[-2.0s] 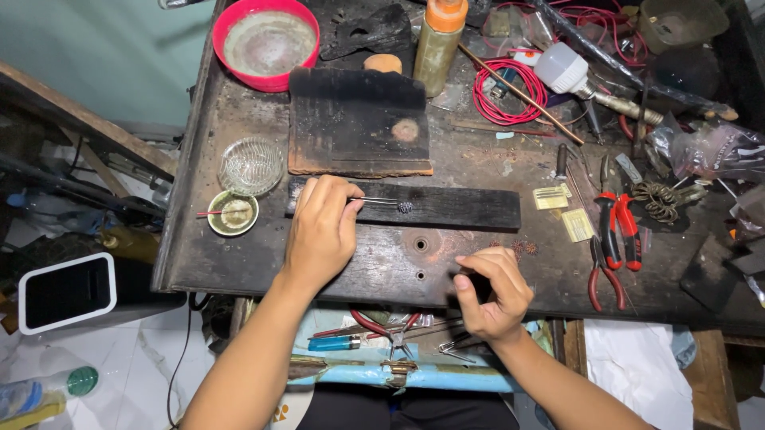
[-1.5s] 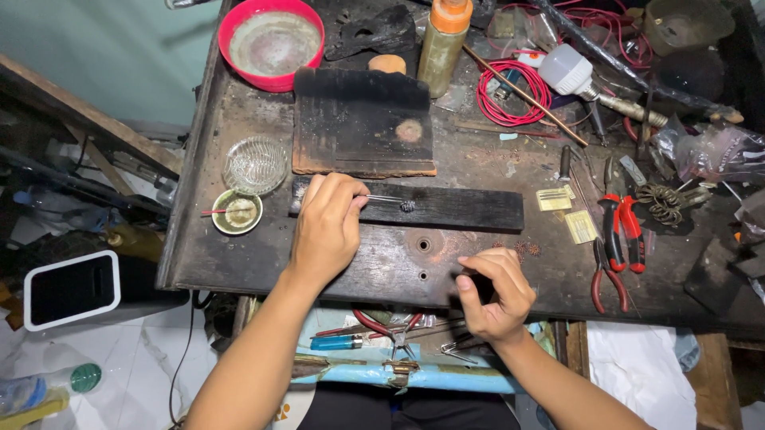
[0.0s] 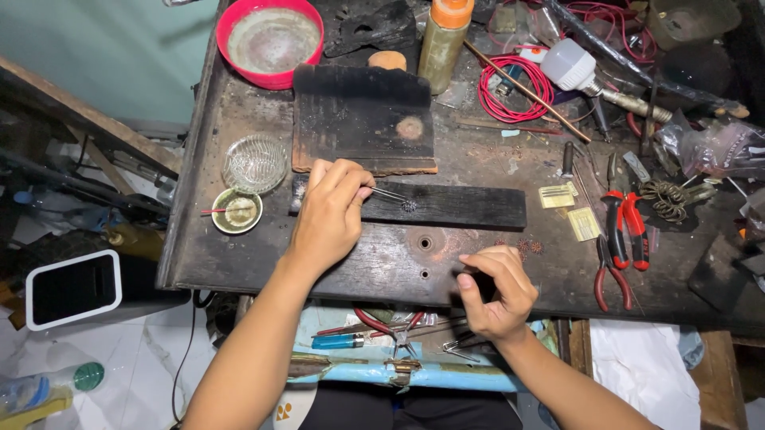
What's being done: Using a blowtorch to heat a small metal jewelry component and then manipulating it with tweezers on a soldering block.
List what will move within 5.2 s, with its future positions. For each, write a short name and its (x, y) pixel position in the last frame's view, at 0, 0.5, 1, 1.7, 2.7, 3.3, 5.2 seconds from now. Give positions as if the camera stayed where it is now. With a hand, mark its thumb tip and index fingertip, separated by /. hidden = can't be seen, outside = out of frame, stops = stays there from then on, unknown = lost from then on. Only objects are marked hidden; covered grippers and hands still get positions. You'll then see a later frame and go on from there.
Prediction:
metal tweezers: (373, 189) (372, 189) (370, 189) (370, 190) (370, 189) (370, 189) (335, 277)
left hand: (368, 187)/(372, 191) (367, 186)/(371, 191) (364, 188)/(369, 191) (363, 188)/(368, 192) (364, 188)/(367, 192) (363, 189)/(367, 190) (352, 269)/(346, 271)

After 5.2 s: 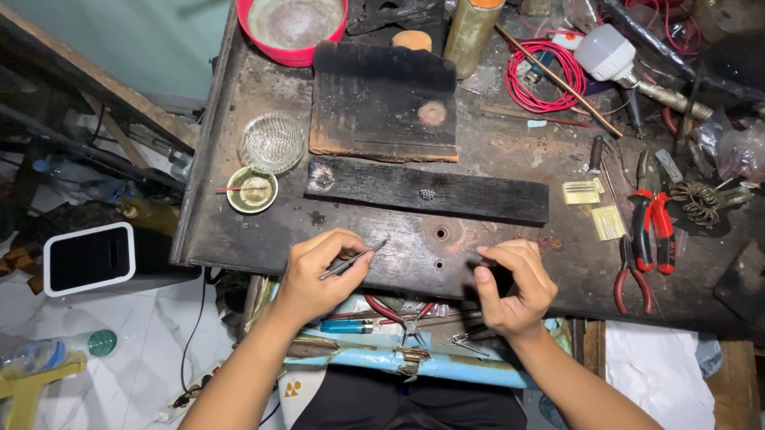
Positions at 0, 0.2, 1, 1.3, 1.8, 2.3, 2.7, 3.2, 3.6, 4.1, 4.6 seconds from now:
metal tweezers: (353, 259) (354, 260) (354, 260) (356, 281) (339, 290) (373, 288) (386, 286) (335, 238) (341, 232) stops
left hand: (369, 252)/(363, 254) (370, 253)/(365, 256) (370, 253)/(366, 255) (374, 273)/(369, 274) (345, 289)/(347, 281) (374, 298)/(388, 308) (388, 287)/(404, 302) (333, 248)/(332, 246) (370, 294)/(368, 284) (436, 396)/(418, 396) (474, 421)/(465, 387)

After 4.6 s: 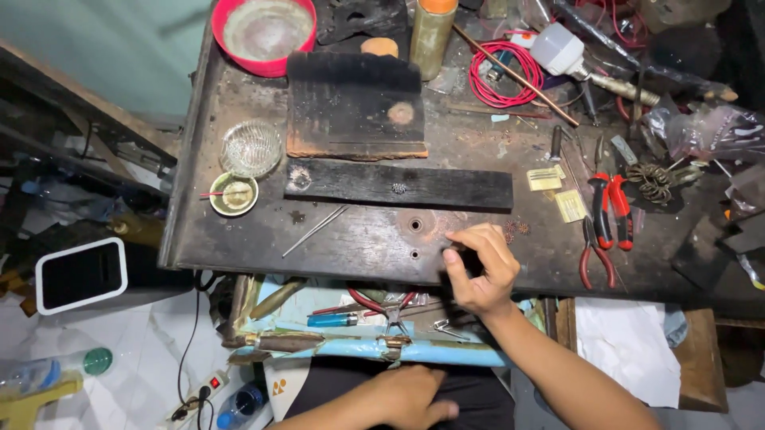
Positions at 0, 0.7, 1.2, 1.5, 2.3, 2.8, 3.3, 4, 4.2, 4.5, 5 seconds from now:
metal tweezers: (316, 229) (287, 233) (299, 239) (324, 261) (330, 258) (329, 256) (327, 263) (314, 251) (295, 190) (245, 47) (245, 42)
left hand: (457, 405)/(449, 374) (291, 237)/(289, 234) (327, 237)/(326, 230) (348, 266)/(343, 257) (348, 261)/(348, 257) (346, 259)/(346, 252) (341, 265)/(338, 259) (337, 244)/(332, 239) (296, 192)/(297, 187) (243, 51)/(248, 48) (238, 40)/(241, 40)

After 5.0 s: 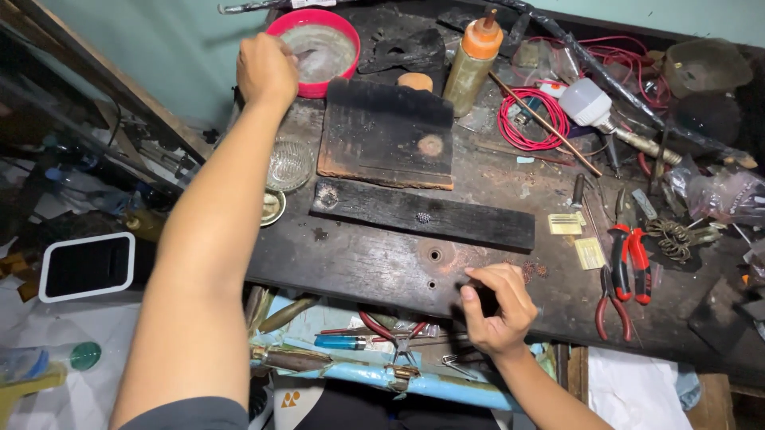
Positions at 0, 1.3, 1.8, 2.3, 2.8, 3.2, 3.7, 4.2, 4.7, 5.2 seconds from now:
metal tweezers: (293, 60) (322, 175) (353, 220) (347, 246) (350, 264) (353, 269) stops
left hand: (287, 58)/(289, 58) (344, 170)/(345, 164) (352, 221)/(352, 219) (364, 243)/(360, 242) (357, 263)/(354, 260) (361, 268)/(360, 265) stops

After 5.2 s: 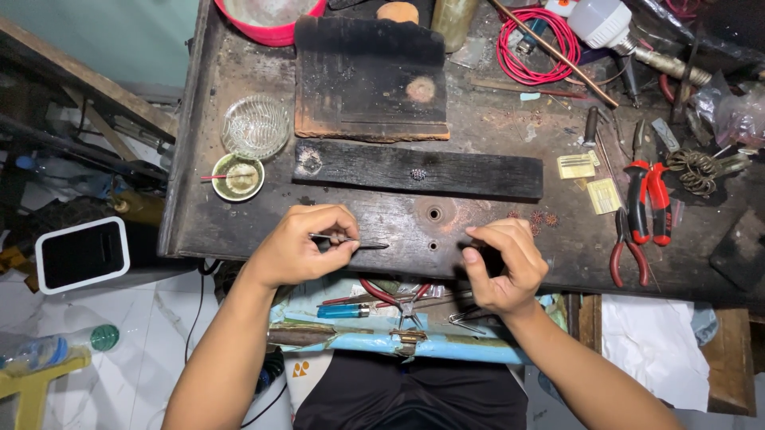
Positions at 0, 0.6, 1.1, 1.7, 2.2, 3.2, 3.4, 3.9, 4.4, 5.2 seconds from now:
metal tweezers: (348, 242) (337, 216) (366, 174) (377, 176) (377, 178) (371, 175) stops
left hand: (355, 243)/(355, 241) (356, 218)/(352, 218) (380, 175)/(373, 177) (384, 174)/(378, 176) stops
right hand: (466, 248)/(468, 236) (466, 249)/(468, 237) (422, 265)/(423, 242) (370, 252)/(395, 194) (362, 256)/(389, 193) stops

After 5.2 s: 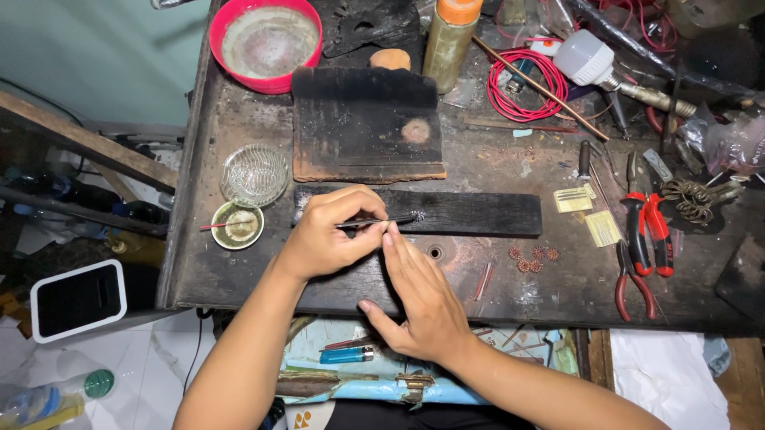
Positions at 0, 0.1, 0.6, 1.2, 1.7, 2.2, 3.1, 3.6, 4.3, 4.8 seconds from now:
metal tweezers: (373, 222) (373, 222) (373, 223) (374, 223) (373, 223) (373, 223) (374, 225) (373, 225) (373, 224) (367, 243)
left hand: (384, 220)/(381, 221) (383, 220)/(381, 221) (385, 220)/(381, 222) (384, 222)/(382, 223) (386, 221)/(381, 224) (385, 222)/(381, 224) (384, 222)/(381, 225) (386, 223)/(382, 224) (386, 223)/(381, 226) (377, 242)/(373, 245)
right hand: (362, 303)/(386, 236) (362, 303)/(386, 236) (363, 303)/(386, 238) (364, 304)/(386, 237) (364, 304)/(386, 237) (363, 304)/(386, 237) (363, 304)/(386, 238) (363, 304)/(386, 239) (363, 305)/(386, 239) (398, 309)/(403, 287)

